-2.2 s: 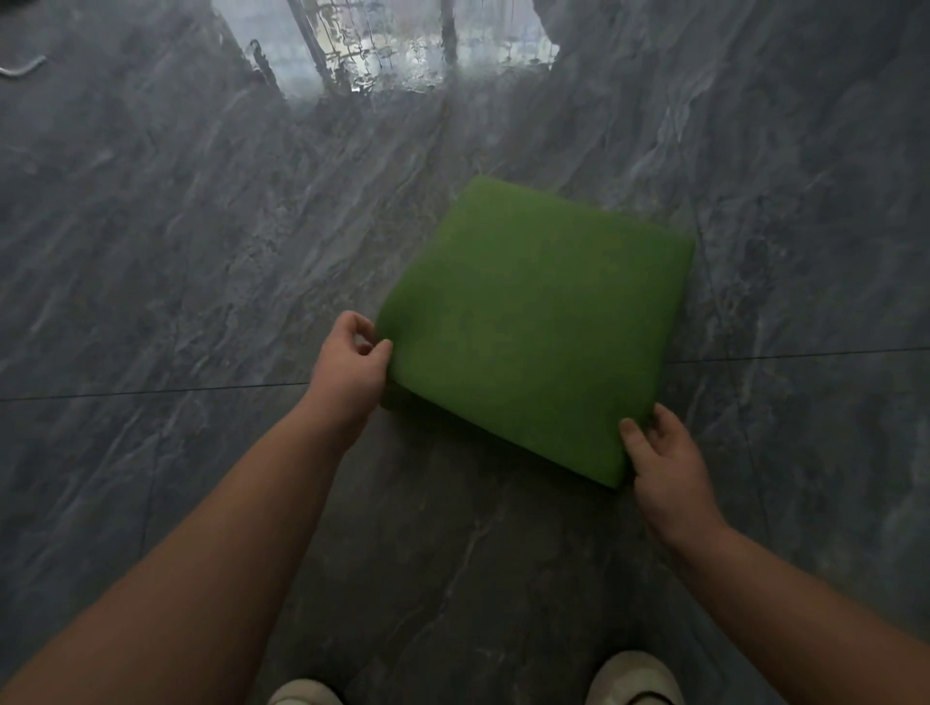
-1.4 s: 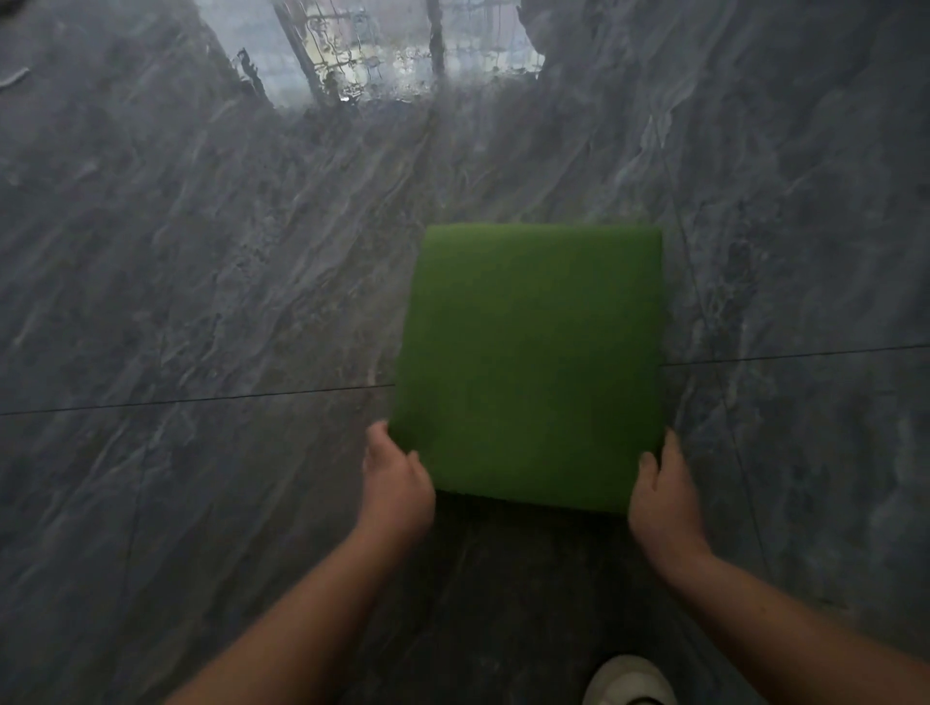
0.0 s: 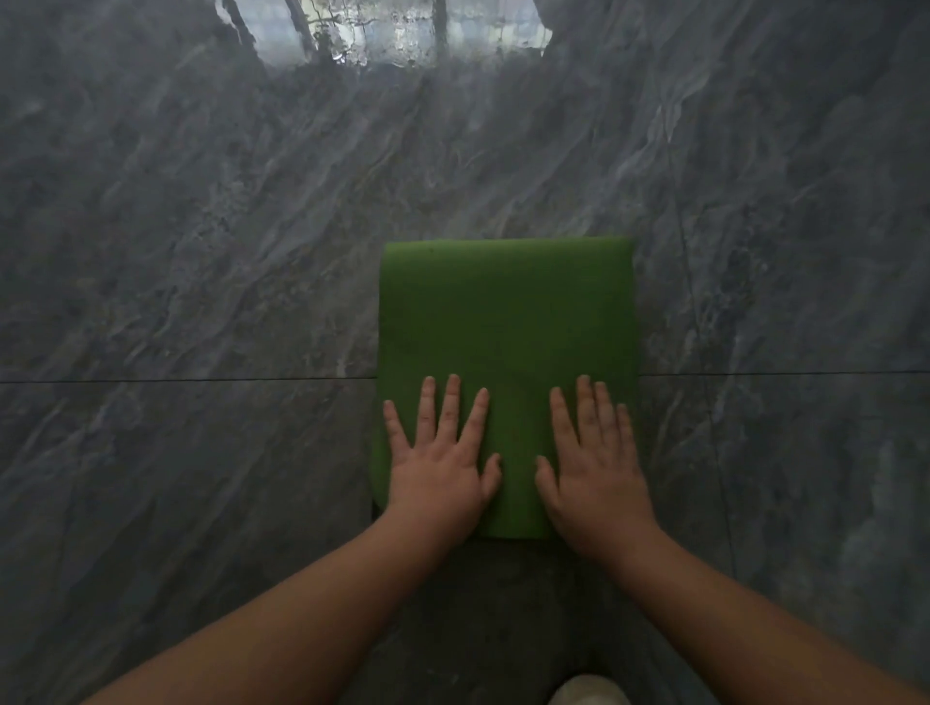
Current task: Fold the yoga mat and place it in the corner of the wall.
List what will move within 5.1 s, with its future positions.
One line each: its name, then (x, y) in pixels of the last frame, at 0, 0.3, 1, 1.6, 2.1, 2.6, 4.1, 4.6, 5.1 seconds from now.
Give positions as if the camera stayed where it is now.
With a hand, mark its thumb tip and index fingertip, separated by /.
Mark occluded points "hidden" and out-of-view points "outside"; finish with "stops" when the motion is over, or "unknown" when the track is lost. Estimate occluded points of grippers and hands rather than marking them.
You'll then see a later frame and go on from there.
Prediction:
left hand: (499, 449)/(480, 384) (507, 461)/(495, 395) (475, 327)/(465, 308) (479, 305)/(462, 252) (433, 389)/(392, 326) (412, 389)/(379, 358) unknown
right hand: (545, 463)/(565, 396) (530, 466)/(554, 403) (559, 335)/(574, 298) (539, 299)/(563, 248) (594, 387)/(630, 341) (600, 399)/(636, 345) unknown

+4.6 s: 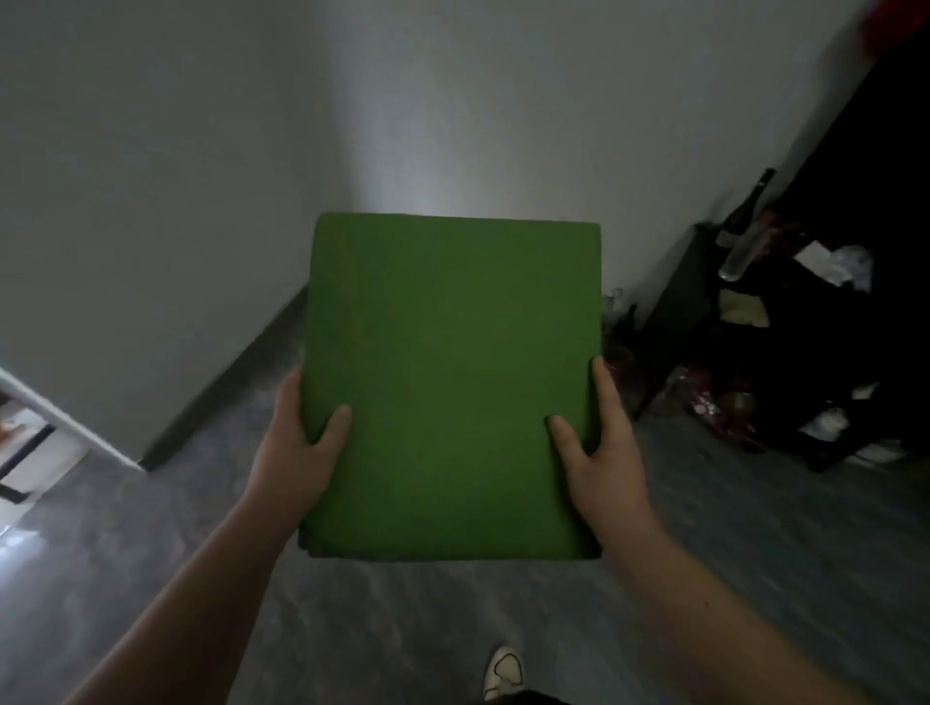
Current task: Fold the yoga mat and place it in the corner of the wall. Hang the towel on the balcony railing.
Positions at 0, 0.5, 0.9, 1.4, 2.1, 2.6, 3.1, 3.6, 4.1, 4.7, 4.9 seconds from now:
green folded yoga mat: (453, 387) (538, 296) (525, 227) (536, 213) (519, 308) (511, 344) (511, 347) (509, 343) stops
left hand: (345, 405)/(311, 362) (472, 279)/(451, 248) (471, 197)/(458, 175) (499, 183)/(488, 171) (495, 288)/(485, 282) (491, 329)/(483, 324) (491, 331)/(482, 326) (489, 331)/(481, 322) (486, 287)/(483, 285) (449, 252)/(444, 246) (422, 271)/(417, 263)
right hand: (551, 418)/(598, 355) (613, 304)/(654, 261) (574, 223)/(604, 191) (578, 204)/(598, 180) (544, 301)/(556, 295) (532, 340)/(542, 335) (531, 345)/(542, 337) (520, 335)/(525, 327) (522, 279)/(525, 269) (494, 231)/(489, 222) (463, 247)/(455, 239)

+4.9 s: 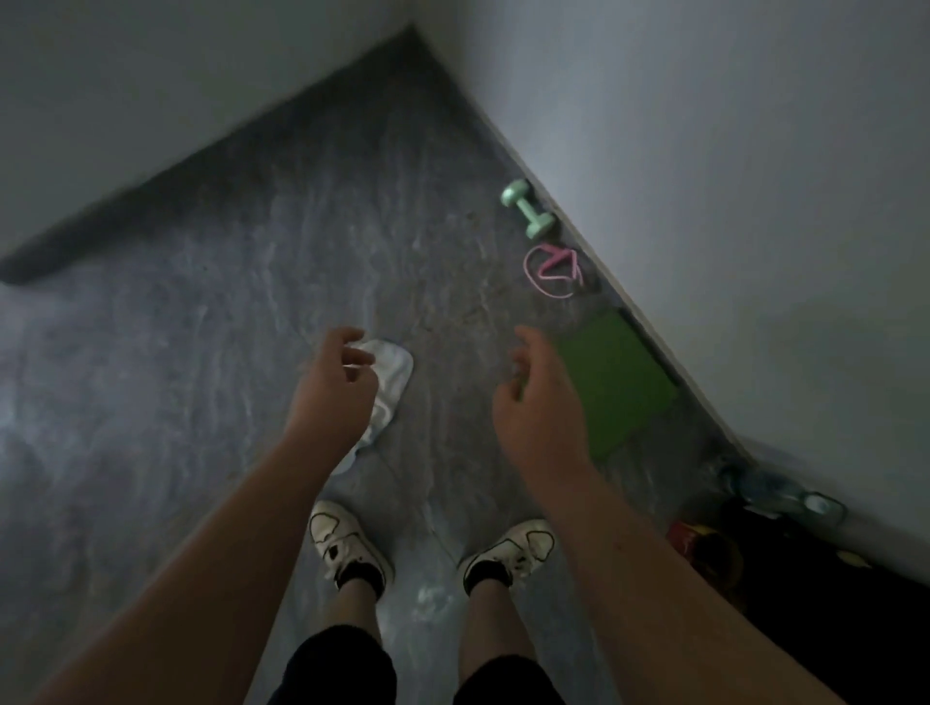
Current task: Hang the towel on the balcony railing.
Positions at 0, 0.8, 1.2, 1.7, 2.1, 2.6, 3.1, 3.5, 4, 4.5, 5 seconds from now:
pale patterned towel with blue trim: (378, 392) (378, 392) (378, 392) (363, 405) (331, 392) outside hidden hidden hidden hidden hidden
left hand: (360, 371)/(365, 338) (234, 411)/(234, 387) (312, 377)/(314, 363) (338, 377)/(334, 375) (286, 372)/(289, 373) outside unknown
right hand: (511, 382)/(519, 328) (331, 386)/(321, 357) (381, 376)/(373, 358) (389, 370)/(402, 357) (367, 362)/(368, 358) outside unknown

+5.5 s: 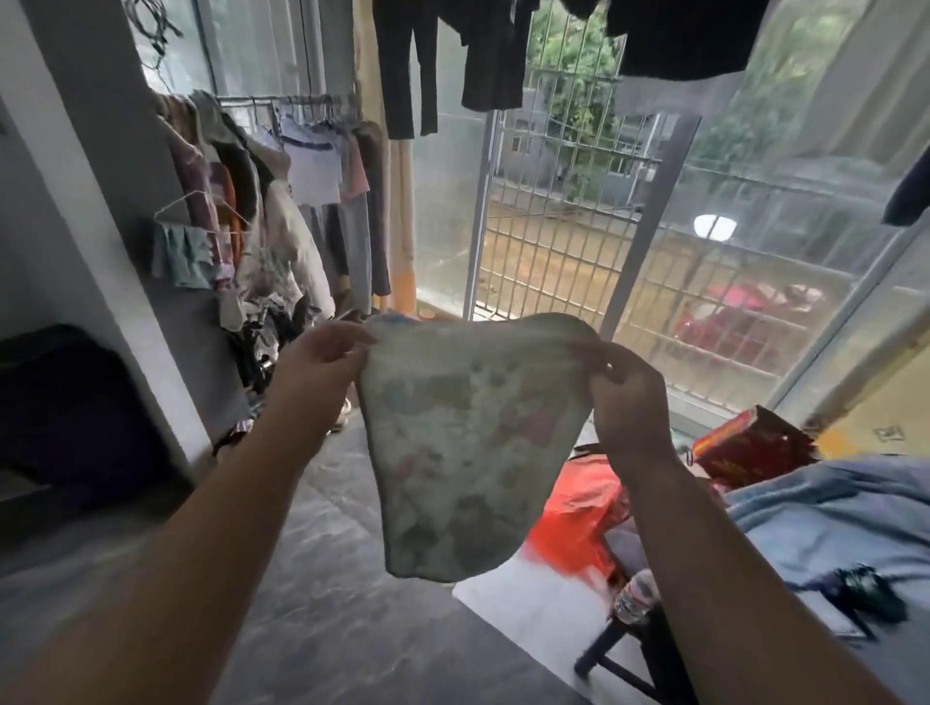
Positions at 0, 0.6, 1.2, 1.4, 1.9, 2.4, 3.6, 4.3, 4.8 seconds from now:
pale patterned towel with blue trim: (472, 440) (536, 272) (510, 220) (519, 204) (553, 199) (569, 179) (585, 144) (602, 127) (599, 140)
left hand: (363, 360)/(374, 340) (476, 230)/(488, 211) (484, 196)/(487, 181) (496, 184)/(498, 179) (537, 177)/(544, 167) (548, 169)/(553, 160) (571, 134)/(577, 120) (587, 113)/(592, 97) (586, 135)/(594, 115)
right hand: (581, 374)/(566, 351) (592, 244)/(584, 218) (552, 211)/(549, 194) (552, 204)/(551, 187) (580, 197)/(584, 184) (591, 182)/(591, 164) (607, 144)/(611, 130) (623, 126)/(625, 106) (616, 140)/(625, 124)

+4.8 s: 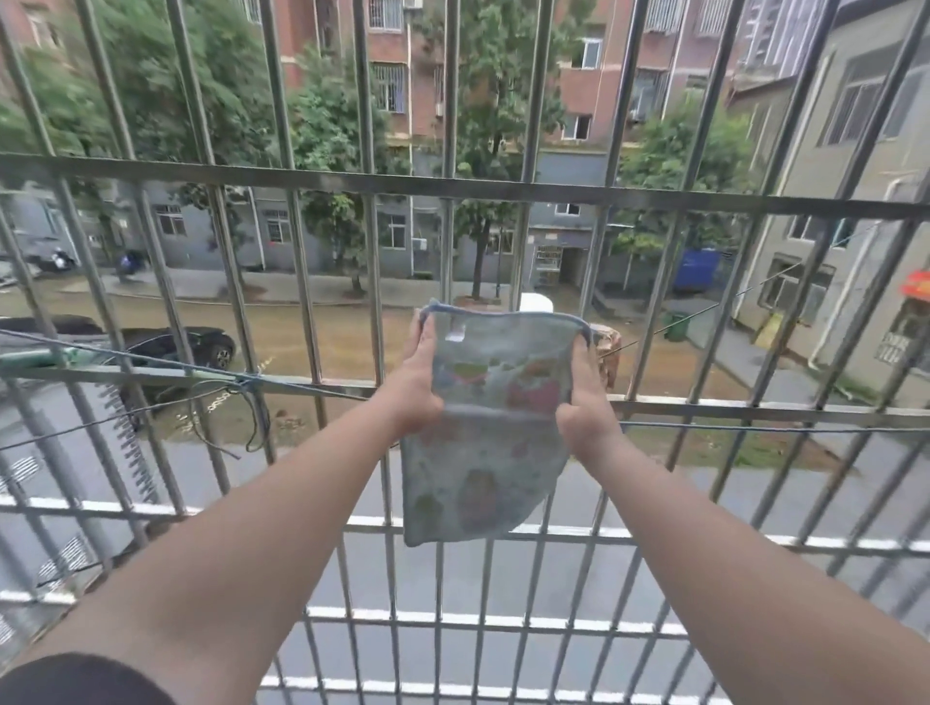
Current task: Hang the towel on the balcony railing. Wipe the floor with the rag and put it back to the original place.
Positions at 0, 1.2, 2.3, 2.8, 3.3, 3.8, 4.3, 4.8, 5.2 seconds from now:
pale patterned towel with blue trim: (491, 419) (476, 504) hidden hidden hidden hidden hidden hidden hidden
left hand: (427, 401)/(430, 316) (459, 441)/(481, 419) unknown
right hand: (567, 415)/(574, 341) (553, 462)/(534, 453) unknown

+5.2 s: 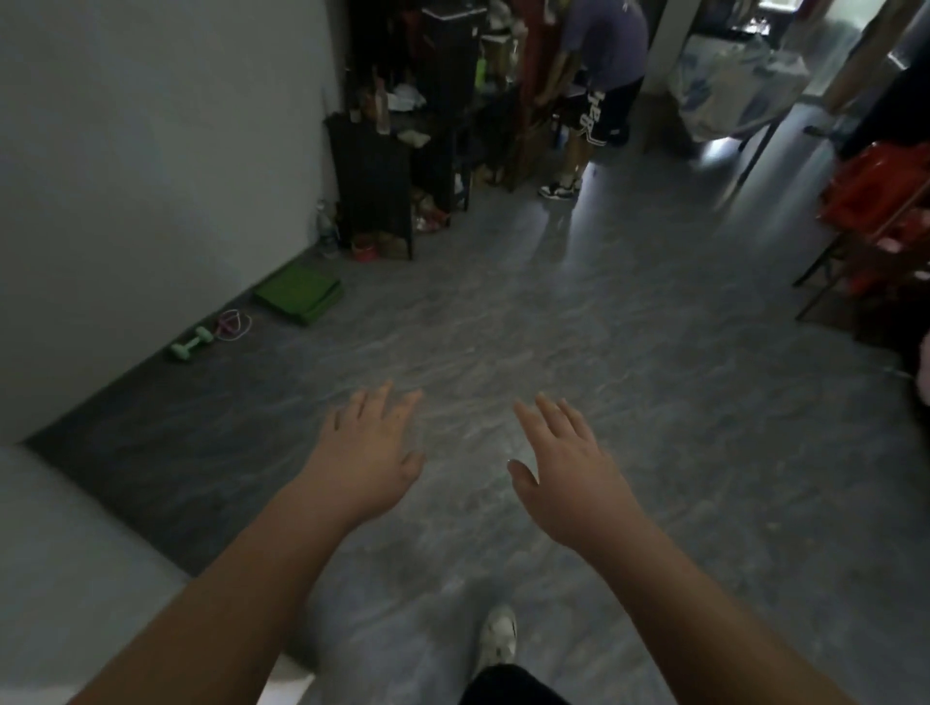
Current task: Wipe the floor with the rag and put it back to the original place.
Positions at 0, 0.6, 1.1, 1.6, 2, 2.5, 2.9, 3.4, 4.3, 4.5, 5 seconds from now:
olive-yellow folded rag: (414, 138) (414, 138) (414, 138) (414, 138) (414, 138) (414, 138) (414, 137) (428, 128) (550, 136) (569, 140) (635, 158)
left hand: (422, 444)/(412, 382) (380, 200)/(369, 170) (346, 126)/(341, 106) (381, 92)/(379, 76) (395, 84)/(395, 73) (399, 105)/(403, 104) (405, 126)/(405, 129) (421, 121)/(423, 129) (550, 120)/(553, 133) (570, 123)/(582, 135) (639, 135)/(652, 151)
right hand: (510, 455)/(522, 392) (428, 197)/(430, 166) (376, 123)/(379, 103) (402, 89)/(404, 73) (412, 79)/(412, 68) (414, 108)/(418, 106) (417, 133)/(427, 143) (429, 118)/(431, 119) (546, 125)/(558, 130) (567, 131)/(577, 134) (634, 155)/(644, 160)

